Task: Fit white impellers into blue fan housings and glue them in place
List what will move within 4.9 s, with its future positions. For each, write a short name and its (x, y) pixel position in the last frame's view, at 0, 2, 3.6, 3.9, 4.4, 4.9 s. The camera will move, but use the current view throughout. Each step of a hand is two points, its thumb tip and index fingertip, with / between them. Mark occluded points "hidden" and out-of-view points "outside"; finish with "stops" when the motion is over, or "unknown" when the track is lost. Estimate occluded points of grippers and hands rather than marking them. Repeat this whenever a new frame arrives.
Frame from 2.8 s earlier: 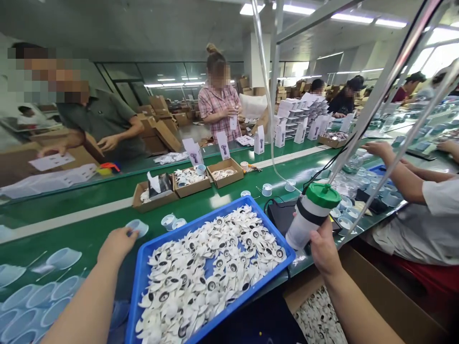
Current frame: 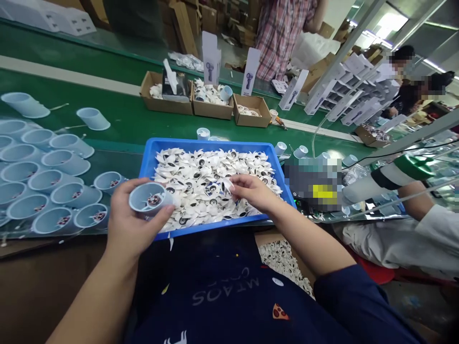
glue dispenser with green cap: (384, 179) hidden (388, 151) stops
light blue fan housing: (149, 198) (131, 115) stops
light blue fan housing: (110, 182) (111, 180) (160, 195) (165, 195) (154, 201) (194, 222)
white impeller: hidden hidden hidden hidden (225, 185) (216, 211)
left hand: (173, 200)/(149, 178) (115, 181)/(110, 170) (177, 193)/(165, 184) (181, 195)/(171, 184) (175, 203)/(160, 187) (204, 231)/(200, 203)

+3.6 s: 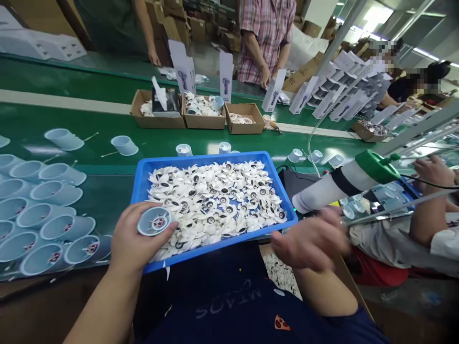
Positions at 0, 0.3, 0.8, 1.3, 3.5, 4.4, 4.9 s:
glue dispenser with green cap: (343, 182) (343, 182) (343, 182) (343, 182) (357, 187) (351, 169) (362, 180)
light blue fan housing: (154, 222) (157, 222) (143, 233) (187, 253) hidden hidden hidden
light blue fan housing: hidden hidden hidden hidden hidden (254, 262) (156, 222)
white impeller: hidden hidden (220, 205) (210, 241) hidden hidden hidden
left hand: (171, 218)/(158, 210) (176, 220)/(165, 209) (168, 232)/(152, 216) (200, 262)/(194, 231) unknown

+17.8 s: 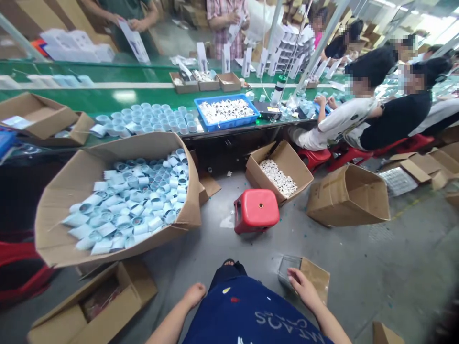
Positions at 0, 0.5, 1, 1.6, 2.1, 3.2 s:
red plastic stool: (257, 209) (257, 209) (257, 209) (257, 209) (256, 209) (297, 228)

